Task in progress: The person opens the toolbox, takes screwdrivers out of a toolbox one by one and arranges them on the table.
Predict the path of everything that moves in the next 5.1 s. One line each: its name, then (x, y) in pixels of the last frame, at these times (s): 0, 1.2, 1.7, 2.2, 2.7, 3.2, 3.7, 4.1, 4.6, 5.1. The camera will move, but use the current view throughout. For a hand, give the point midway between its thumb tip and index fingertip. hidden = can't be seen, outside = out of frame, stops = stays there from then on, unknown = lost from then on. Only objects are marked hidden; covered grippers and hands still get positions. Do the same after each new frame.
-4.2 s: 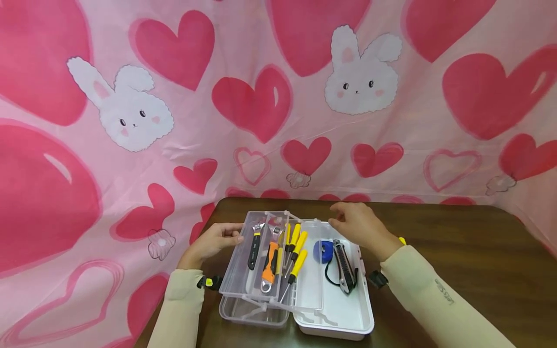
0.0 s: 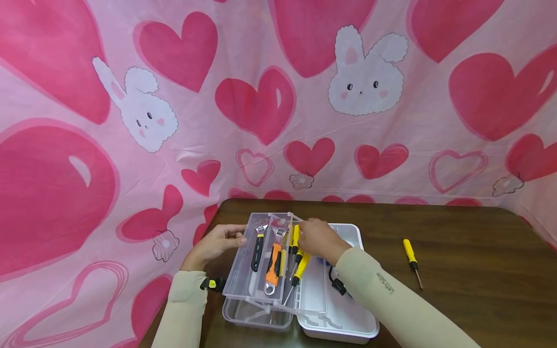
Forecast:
yellow-handled screwdriver: (299, 254) (303, 252) (301, 248) (299, 245) (299, 244) (302, 239) (307, 239) (312, 240) (318, 240) (326, 243)
right hand: (300, 238) (301, 242) (297, 234) (293, 229) (293, 226) (295, 222) (298, 221) (304, 223) (310, 223) (320, 225)

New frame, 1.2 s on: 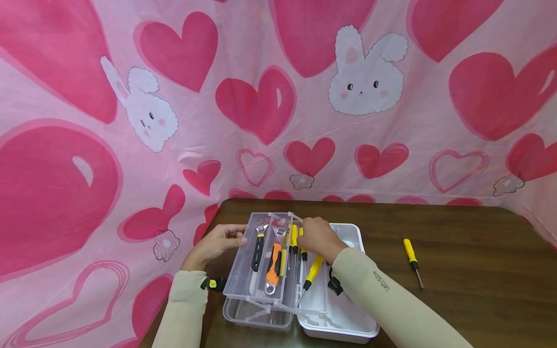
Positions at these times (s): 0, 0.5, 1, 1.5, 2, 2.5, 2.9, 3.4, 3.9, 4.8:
yellow-handled screwdriver: (304, 251) (302, 248) (299, 245) (300, 243) (303, 239) (307, 239) (313, 240) (318, 240) (327, 242) (343, 241)
right hand: (302, 242) (297, 234) (294, 228) (293, 226) (296, 221) (299, 221) (304, 223) (310, 223) (321, 225) (339, 224)

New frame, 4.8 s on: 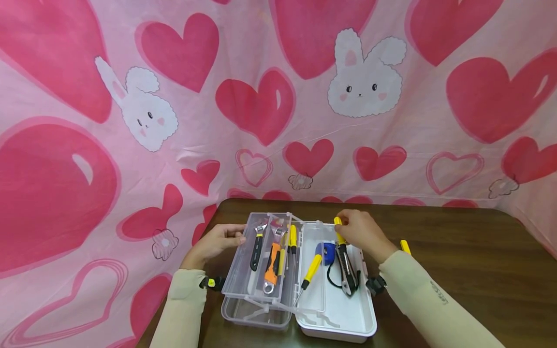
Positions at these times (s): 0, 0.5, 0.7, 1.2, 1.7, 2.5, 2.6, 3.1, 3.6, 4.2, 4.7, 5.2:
yellow-handled screwdriver: (341, 242) (350, 241) (352, 241) (361, 240) (370, 241) (378, 248) (380, 249) (387, 253) (391, 255) (394, 258) stops
right hand: (337, 224) (345, 223) (349, 223) (358, 222) (368, 223) (377, 232) (379, 233) (386, 237) (390, 239) (394, 243) stops

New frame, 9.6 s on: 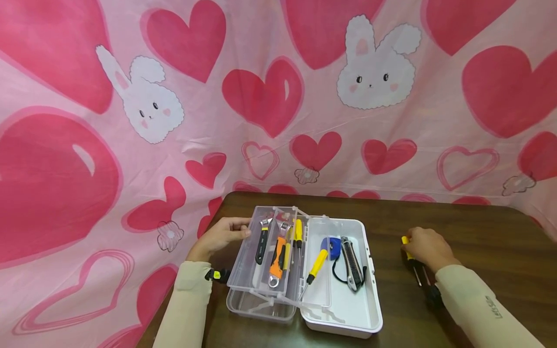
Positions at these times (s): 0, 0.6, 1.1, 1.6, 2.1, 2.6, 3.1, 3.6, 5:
right hand: (410, 245) (412, 245) (414, 245) (414, 242) (407, 237) (397, 235) (387, 234) (377, 234) (342, 242)

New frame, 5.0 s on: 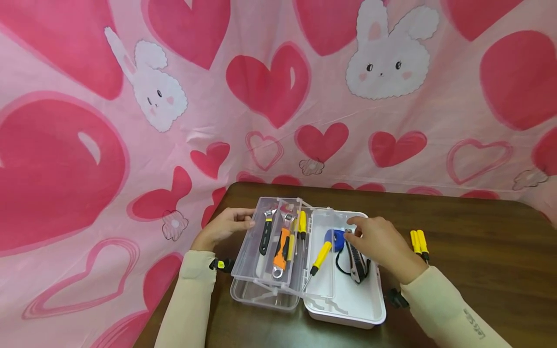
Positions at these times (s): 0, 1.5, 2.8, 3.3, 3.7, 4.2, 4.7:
yellow-handled screwdriver: (316, 267) (316, 266) (315, 265) (314, 265) (312, 260) (313, 252) (313, 249)
right hand: (347, 234) (322, 247) (312, 256) (311, 257) (308, 255) (309, 246) (307, 245)

